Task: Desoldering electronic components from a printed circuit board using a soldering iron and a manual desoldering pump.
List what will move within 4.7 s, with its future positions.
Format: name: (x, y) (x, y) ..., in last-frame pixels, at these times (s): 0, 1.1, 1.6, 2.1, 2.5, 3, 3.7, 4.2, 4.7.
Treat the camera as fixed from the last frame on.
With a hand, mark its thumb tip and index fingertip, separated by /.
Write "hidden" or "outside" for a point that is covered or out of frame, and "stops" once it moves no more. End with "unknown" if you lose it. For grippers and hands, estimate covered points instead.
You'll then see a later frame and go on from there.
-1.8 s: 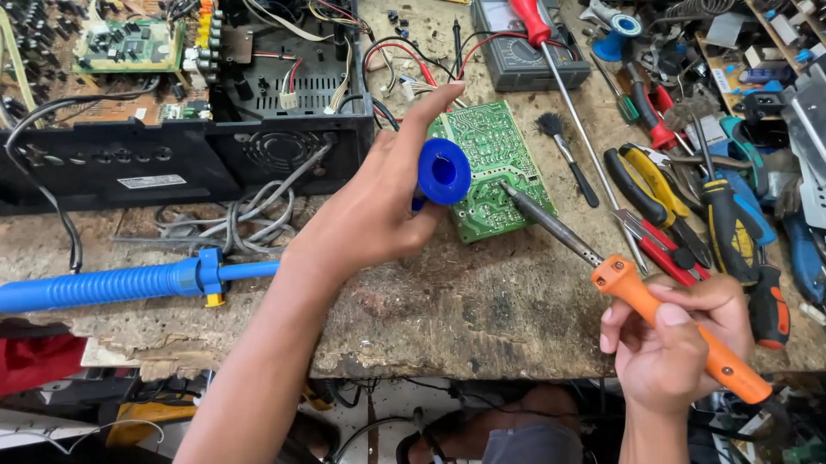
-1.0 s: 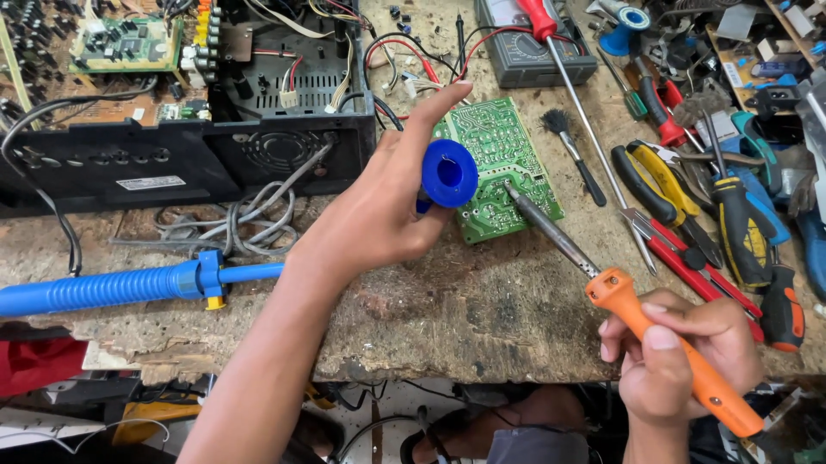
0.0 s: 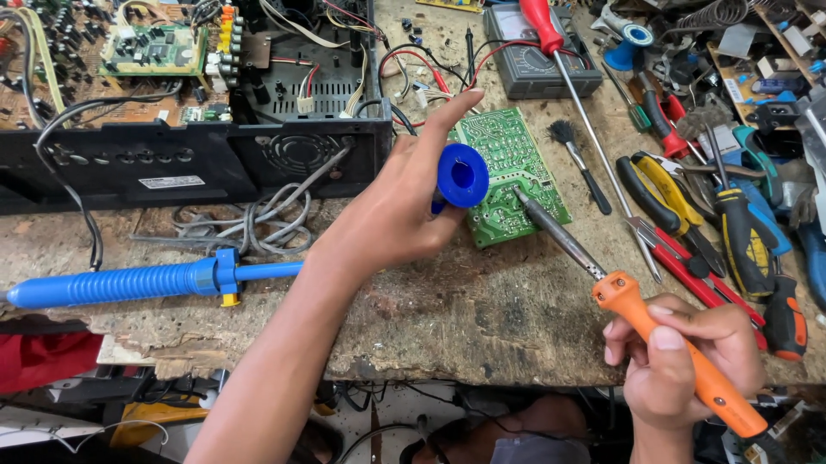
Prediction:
dark blue solder spool: (460, 178) (464, 178) (467, 180) (470, 180) (467, 177) (470, 179) (471, 180) (474, 179) (465, 204)
left hand: (458, 212)/(476, 100) (459, 211)/(477, 98) (462, 214)/(480, 102) (460, 217)/(484, 103) (461, 210)/(479, 98) (466, 209)/(484, 104) (470, 211)/(485, 105) (472, 213)/(490, 104) (474, 243)/(488, 125)

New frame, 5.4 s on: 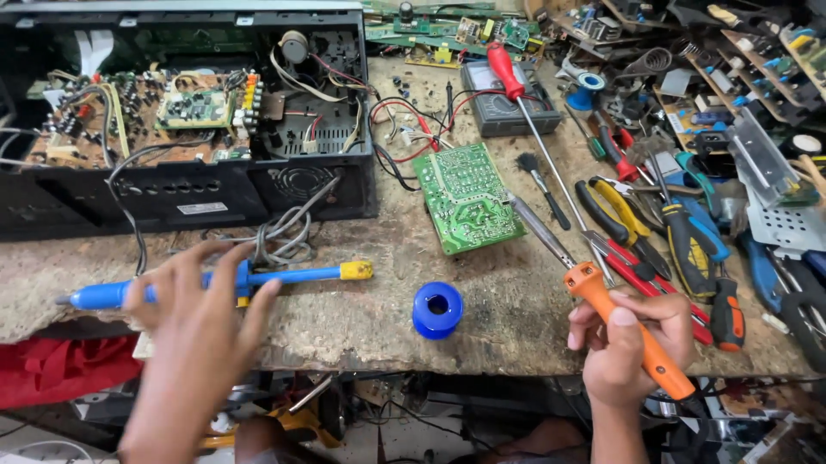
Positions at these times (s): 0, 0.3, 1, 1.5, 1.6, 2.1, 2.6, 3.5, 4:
orange-handled soldering iron: (590, 285) (598, 286) (583, 291) (571, 284) (567, 283) (556, 282) stops
blue desoldering pump: (206, 285) (195, 302) (331, 63) (438, 59) (439, 54) (419, 66) (401, 86) (408, 96) (415, 97)
left hand: (275, 288)/(249, 244) (241, 328)/(211, 290) (357, 46)/outside (482, 27)/(427, 17) (462, 24)/outside (371, 39)/(440, 51) (373, 54)/(396, 40) (383, 71)/(405, 53) (394, 73)/(419, 53)
right hand: (621, 308)/(618, 305) (632, 310)/(627, 300) (616, 306)/(612, 307) (597, 302)/(593, 302) (593, 300)/(590, 301) (583, 302)/(595, 309) (581, 303)/(590, 314) (580, 307)/(582, 317) (578, 305)/(582, 315)

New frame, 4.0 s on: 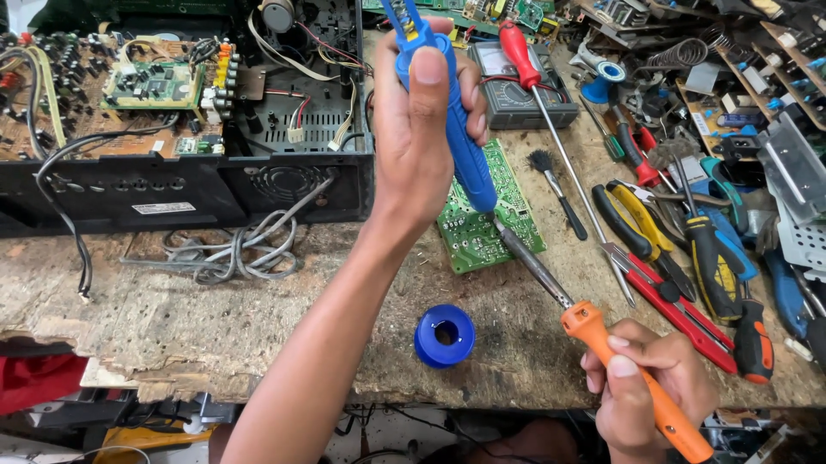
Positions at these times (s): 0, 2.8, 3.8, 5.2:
orange-handled soldering iron: (589, 327) outside (603, 322) (599, 335)
blue desoldering pump: (443, 97) outside (450, 73) (380, 99)
left hand: (425, 66)/(451, 36) outside (427, 41)/(462, 76) (356, 74)/(419, 86)
right hand: (619, 353)/(620, 362) outside (635, 347)/(630, 342) (619, 349)/(609, 387)

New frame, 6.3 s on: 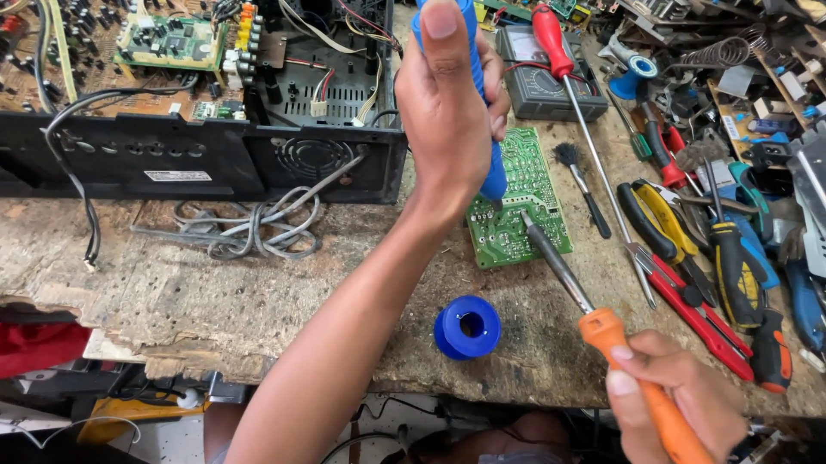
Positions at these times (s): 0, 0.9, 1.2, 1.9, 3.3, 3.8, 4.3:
orange-handled soldering iron: (607, 335) (599, 333) (599, 336) (600, 334) outside (738, 430) (717, 462)
blue desoldering pump: (467, 67) (462, 65) (463, 69) (474, 77) outside outside outside
left hand: (439, 35)/(485, 59) (426, 36)/(482, 61) (415, 44)/(482, 70) (434, 63)/(498, 82) outside outside outside
right hand: (617, 367)/(617, 357) (608, 371)/(609, 359) (603, 373)/(608, 365) (602, 370)/(607, 366) outside (722, 432)/(728, 430) outside

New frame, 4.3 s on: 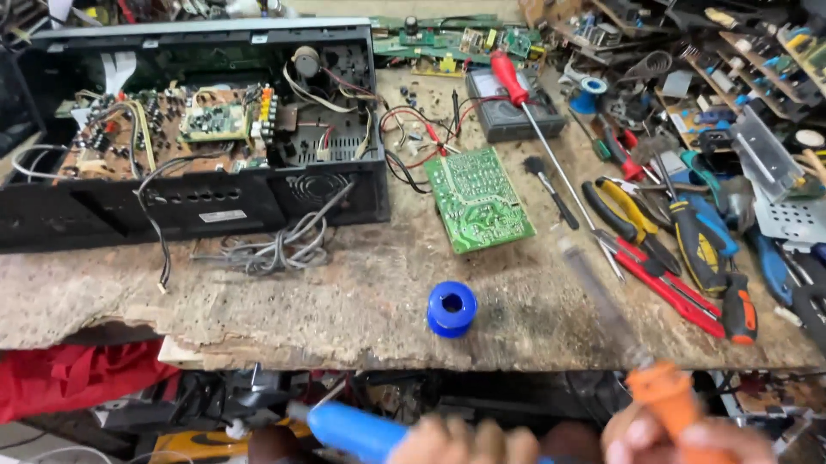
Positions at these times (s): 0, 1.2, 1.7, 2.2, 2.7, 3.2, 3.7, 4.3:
orange-handled soldering iron: (662, 389) (565, 281) (558, 281) (549, 286) (570, 284) (576, 281) (618, 259) (636, 267)
blue desoldering pump: (394, 442) (404, 100) (401, 102) (398, 106) (398, 106) (397, 107) (396, 98) (284, 282)
left hand: (520, 424)/(496, 448) (364, 81)/(416, 98) (359, 82)/(411, 98) (357, 88)/(405, 97) (356, 87)/(402, 97) (358, 89)/(403, 98) (361, 72)/(404, 80) (314, 311)/(291, 265)
right hand: (717, 423)/(665, 396) (591, 306)/(600, 299) (582, 303)/(590, 306) (571, 310)/(581, 307) (594, 310)/(600, 300) (603, 306)/(609, 291) (627, 289)/(641, 276) (650, 292)/(655, 280)

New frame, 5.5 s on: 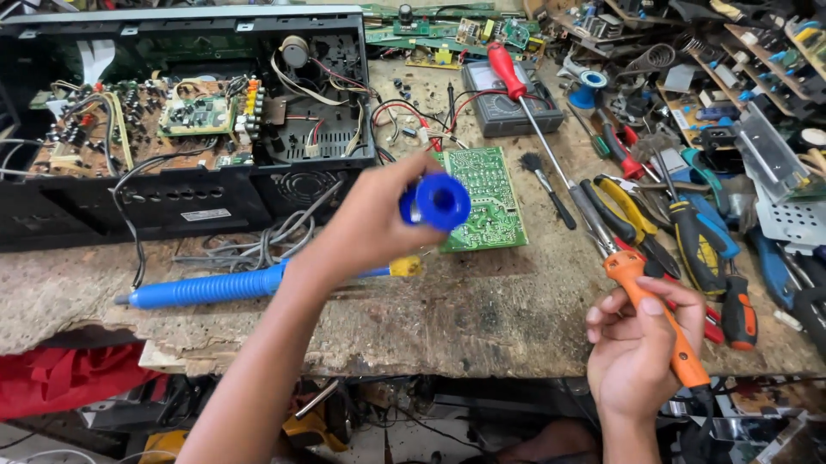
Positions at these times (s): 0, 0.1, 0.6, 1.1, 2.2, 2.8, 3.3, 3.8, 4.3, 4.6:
orange-handled soldering iron: (629, 272) (623, 271) (577, 281) (551, 283) (559, 278) (552, 279) stops
dark blue solder spool: (436, 204) (437, 173) (424, 202) (439, 217) (441, 217) (444, 218) (439, 213) (441, 216) stops
left hand: (452, 231)/(449, 196) (454, 205)/(453, 172) (434, 226)/(423, 196) (430, 235)/(433, 188) (436, 232)/(436, 181) (438, 230)/(438, 182) (434, 229)/(433, 174) (435, 230)/(437, 176) stops
right hand: (646, 301)/(647, 287) (636, 301)/(641, 287) (601, 305)/(598, 298) (569, 307)/(568, 300) (582, 295)/(581, 295) (573, 299)/(571, 296) (567, 300)/(565, 298) (573, 301)/(574, 297) (567, 302)/(567, 298) (566, 301)/(566, 297)

